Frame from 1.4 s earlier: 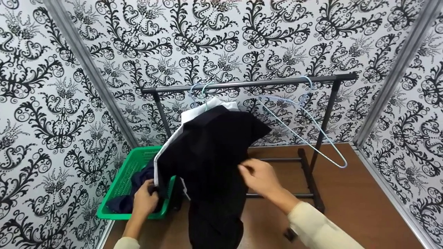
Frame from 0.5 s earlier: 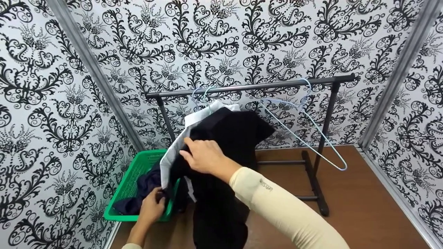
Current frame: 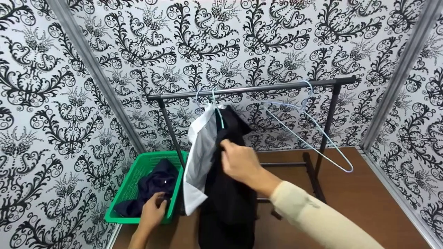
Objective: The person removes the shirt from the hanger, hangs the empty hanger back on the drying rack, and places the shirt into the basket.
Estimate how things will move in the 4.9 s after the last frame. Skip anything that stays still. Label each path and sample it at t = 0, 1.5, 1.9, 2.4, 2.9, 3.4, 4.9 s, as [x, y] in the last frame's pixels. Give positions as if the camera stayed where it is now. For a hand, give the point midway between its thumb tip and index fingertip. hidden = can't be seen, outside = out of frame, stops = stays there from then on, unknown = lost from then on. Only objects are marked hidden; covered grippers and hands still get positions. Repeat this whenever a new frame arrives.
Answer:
black shirt: [227, 183] [255, 165] [258, 172] [257, 190] [257, 191] [262, 193] [261, 195]
mint green wire hanger: [220, 122] [253, 117] [259, 130] [254, 150] [255, 154] [253, 155] [251, 158]
left hand: [167, 199] [172, 199] [170, 196] [178, 186] [215, 176] [256, 152] [253, 149]
right hand: [225, 151] [288, 129] [297, 142] [293, 158] [294, 164] [290, 165] [267, 157]

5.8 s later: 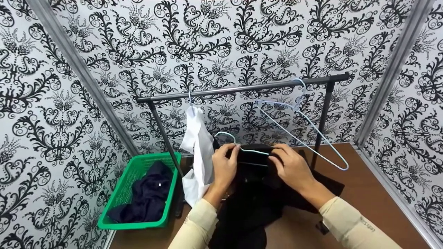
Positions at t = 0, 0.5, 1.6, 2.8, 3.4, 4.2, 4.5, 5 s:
mint green wire hanger: [239, 155] [238, 155] [234, 156] [227, 155] [226, 155] [232, 158] stops
left hand: [240, 147] [236, 147] [230, 148] [221, 149] [217, 151] [226, 150] [226, 150] [229, 150]
right hand: [272, 157] [279, 158] [284, 155] [285, 156] [286, 154] [279, 160] [281, 164] [290, 162]

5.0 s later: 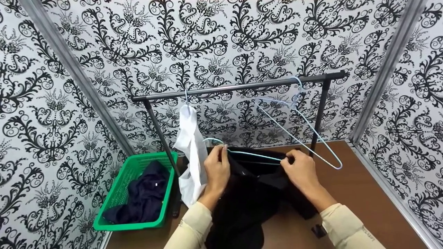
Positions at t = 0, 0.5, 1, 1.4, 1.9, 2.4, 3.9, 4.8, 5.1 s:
mint green wire hanger: [231, 156] [226, 154] [225, 155] [230, 156] [224, 157] [224, 158] [232, 167] [249, 171] [251, 169]
left hand: [226, 149] [220, 145] [219, 144] [226, 149] [217, 148] [216, 149] [226, 156] [251, 159] [253, 158]
right hand: [287, 161] [284, 163] [279, 166] [289, 162] [282, 164] [282, 167] [283, 163] [261, 169] [262, 168]

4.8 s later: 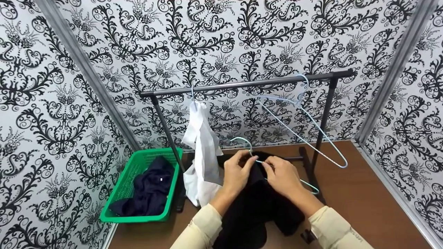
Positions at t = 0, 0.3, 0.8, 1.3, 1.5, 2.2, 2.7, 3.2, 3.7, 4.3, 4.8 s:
mint green wire hanger: [253, 168] [255, 166] [260, 167] [261, 167] [263, 166] [276, 162] [290, 159] [296, 153] [291, 146] [268, 124] [261, 121]
left hand: [256, 156] [258, 155] [263, 156] [261, 159] [257, 157] [244, 155] [236, 153] [233, 153] [233, 154] [238, 157] [238, 159]
right hand: [265, 167] [266, 165] [272, 164] [274, 163] [275, 161] [287, 157] [301, 153] [310, 150] [305, 147] [278, 122] [269, 118]

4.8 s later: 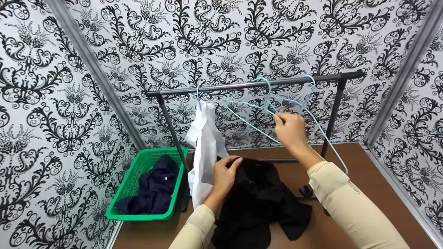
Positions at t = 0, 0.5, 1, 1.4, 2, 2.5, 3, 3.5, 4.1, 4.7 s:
left hand: [243, 160] [242, 166] [243, 173] [256, 183] [258, 198] [256, 197] [254, 196] [251, 193] stops
right hand: [275, 119] [276, 126] [274, 129] [274, 129] [274, 129] [270, 130] [269, 128] [268, 124] stops

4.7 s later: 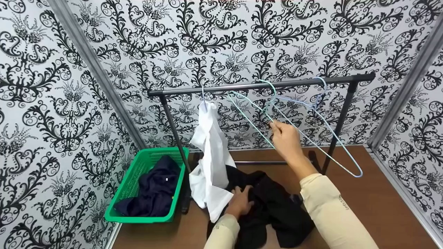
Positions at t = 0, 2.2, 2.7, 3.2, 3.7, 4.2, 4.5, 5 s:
black shirt: [261, 208] hidden [168, 208] [145, 186] [141, 177] [144, 185] stops
mint green wire hanger: [267, 124] [271, 130] [268, 135] stops
right hand: [272, 124] [312, 149] [316, 154] [309, 166] [302, 171] [296, 178] [297, 181] [291, 185]

